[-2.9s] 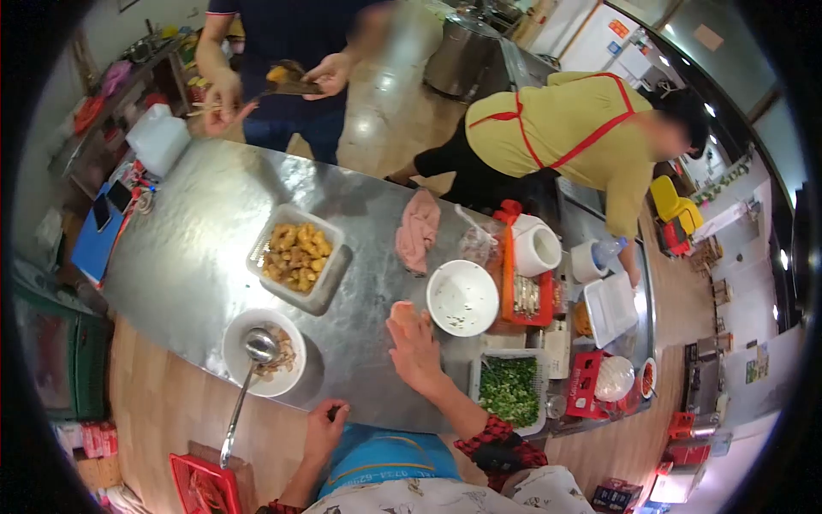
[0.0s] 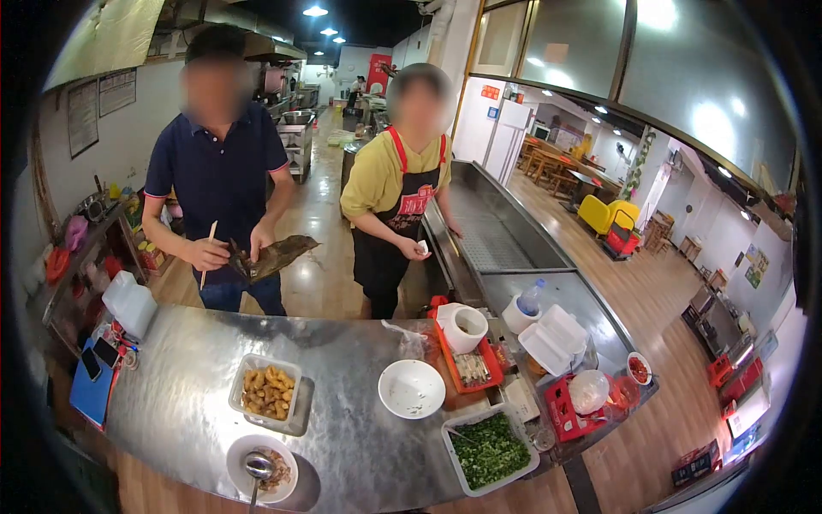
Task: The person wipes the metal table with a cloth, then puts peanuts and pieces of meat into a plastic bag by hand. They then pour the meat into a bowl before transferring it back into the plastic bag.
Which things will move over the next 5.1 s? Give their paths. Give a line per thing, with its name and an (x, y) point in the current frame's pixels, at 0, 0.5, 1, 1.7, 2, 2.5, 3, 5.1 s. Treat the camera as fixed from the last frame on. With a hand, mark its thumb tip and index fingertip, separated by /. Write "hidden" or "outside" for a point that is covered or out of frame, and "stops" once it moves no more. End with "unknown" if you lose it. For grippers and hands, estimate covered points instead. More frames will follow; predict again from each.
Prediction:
pink cloth: hidden outside (360, 478) (369, 465) stops

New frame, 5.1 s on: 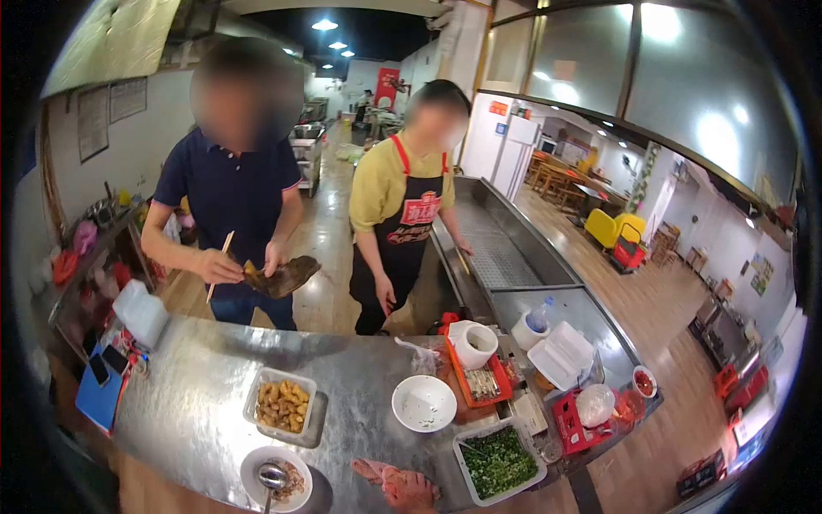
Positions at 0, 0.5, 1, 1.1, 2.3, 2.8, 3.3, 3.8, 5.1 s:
pink cloth: (383, 475) (385, 471) (386, 466) (384, 461) (408, 488) outside (507, 487) (472, 434) (526, 504)
white tub of chopped green onions: (498, 461) (498, 461) (498, 461) (498, 461) (498, 461) (498, 460) (416, 501) outside (457, 468)

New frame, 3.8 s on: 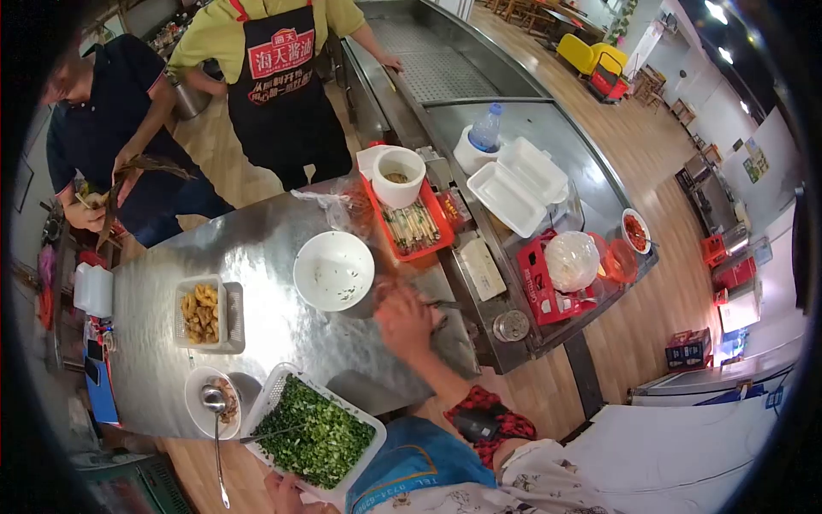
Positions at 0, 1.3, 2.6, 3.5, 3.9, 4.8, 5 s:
pink cloth: (405, 303) (486, 399) (532, 316) (542, 425) (553, 410) (588, 324) (529, 259)
white tub of chopped green onions: (312, 433) (394, 355) (386, 355) stops
metal-topped shaker: (511, 326) (511, 326) (474, 367) (513, 344) stops
cream rectangular box: (482, 269) (482, 269) (482, 269) (482, 269) (479, 261) (448, 312) (414, 355)
left hand: (292, 474)/(287, 465) (349, 382)/(352, 382) (491, 383)/(482, 345) (520, 360)/(518, 322) (516, 281)/(479, 265) (470, 328)/(457, 318) (434, 378)/(420, 363)
right hand: (385, 318)/(385, 296) (485, 421)/(484, 413) (532, 334)/(531, 316) (541, 431)/(541, 427) (552, 416)/(554, 411) (600, 335)/(594, 321) (529, 270)/(526, 255)

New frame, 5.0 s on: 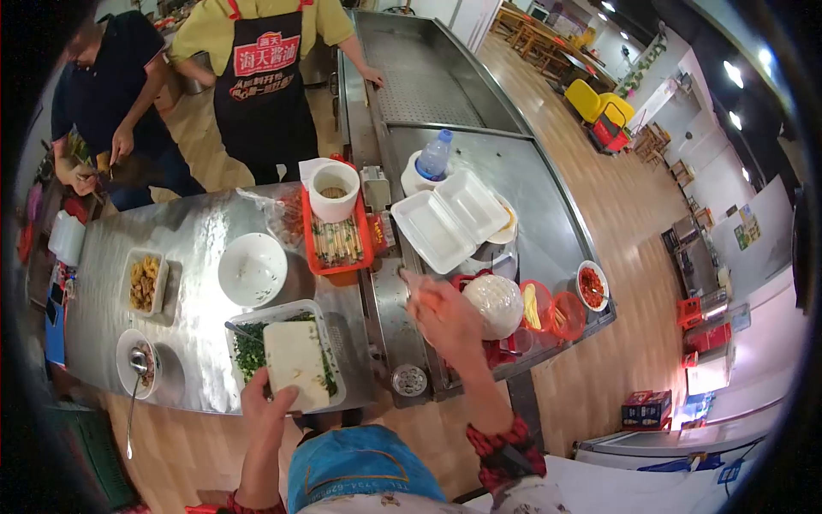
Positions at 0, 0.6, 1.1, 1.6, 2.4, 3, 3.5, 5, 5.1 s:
pink cloth: (426, 297) (411, 291) (411, 315) (365, 321) (361, 308) (346, 323) (354, 342) (436, 446) (452, 430)
cream rectangular box: (297, 365) (251, 398) (235, 405) (210, 404) (206, 409) (200, 414) (211, 414) (203, 377) (203, 377)
left hand: (293, 389)/(289, 372) (245, 425)/(241, 407) (221, 433)/(220, 415) (197, 430)/(196, 411) (195, 434)/(194, 415) (189, 438)/(189, 417) (199, 436)/(201, 417) (414, 404)/(401, 362) (418, 398)/(406, 360)
right hand: (423, 308)/(425, 292) (385, 292)/(391, 284) (383, 320)/(387, 313) (358, 321)/(368, 317) (352, 314)/(357, 308) (341, 332)/(339, 321) (349, 352)/(347, 339) (441, 447)/(439, 435) (457, 434)/(455, 420)

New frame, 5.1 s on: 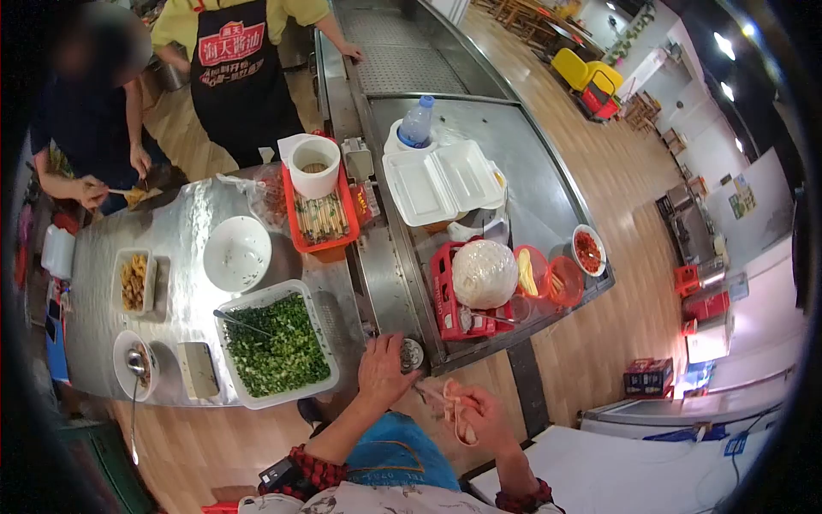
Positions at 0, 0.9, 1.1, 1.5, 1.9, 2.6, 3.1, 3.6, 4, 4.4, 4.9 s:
pink cloth: (451, 406) (418, 302) (436, 374) (398, 388) (372, 263) (446, 416) (440, 404) (400, 400) (369, 403) (363, 413) (364, 440)
metal-topped shaker: (407, 355) (328, 414) (319, 421) (296, 424) (290, 418) (389, 272) (383, 251) stops
left hand: (414, 374)/(398, 334) (339, 430)/(311, 398) (329, 438)/(303, 402) (307, 443)/(280, 407) (305, 434)/(273, 399) (401, 287)/(377, 257) (377, 296)/(349, 264) (241, 380)/(232, 375) (240, 378)/(238, 387) (192, 395)/(175, 386) (196, 401)/(186, 392)
right hand: (457, 410)/(454, 395) (390, 301)/(400, 282) (406, 376)/(414, 357) (388, 386)/(397, 385) (361, 283)/(363, 262) (443, 432)/(443, 422) (440, 416)/(442, 406) (406, 411)/(400, 395) (377, 413)/(372, 397) (367, 421)/(364, 407) (360, 446)/(359, 434)

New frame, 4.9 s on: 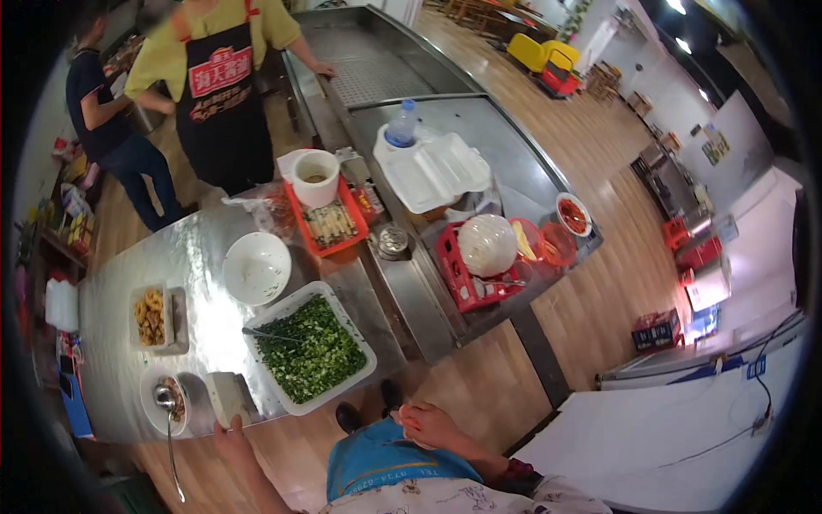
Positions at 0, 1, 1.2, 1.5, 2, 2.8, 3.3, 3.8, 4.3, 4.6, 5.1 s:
pink cloth: (408, 421) (471, 395) (459, 396) (458, 396) (445, 397) (410, 389) (352, 333) (227, 427) (320, 322) (343, 337) (347, 306)
white tub of chopped green onions: (310, 348) (310, 348) (310, 348) (310, 348) (310, 348) (309, 347) (274, 457) (269, 509) (266, 476) (265, 438) (292, 384)
cream rectangular box: (229, 400) (426, 302) (420, 302) (416, 300) stops
left hand: (236, 421)/(224, 415) (437, 326)/(415, 318) (433, 325)/(409, 322) (436, 320)/(411, 318) (437, 321)/(412, 314) (282, 391)/(280, 388) (262, 499)/(265, 500) outside outside (249, 478)/(255, 488) (262, 422)/(266, 423)
right hand: (407, 428)/(403, 417) (467, 402)/(468, 393) (463, 398)/(460, 394) (459, 398)/(458, 396) (444, 401)/(441, 392) (408, 381)/(404, 374) (351, 343)/(354, 322) (231, 437)/(226, 432) (312, 325)/(309, 322) (336, 342)/(331, 323) (354, 327)/(348, 316)

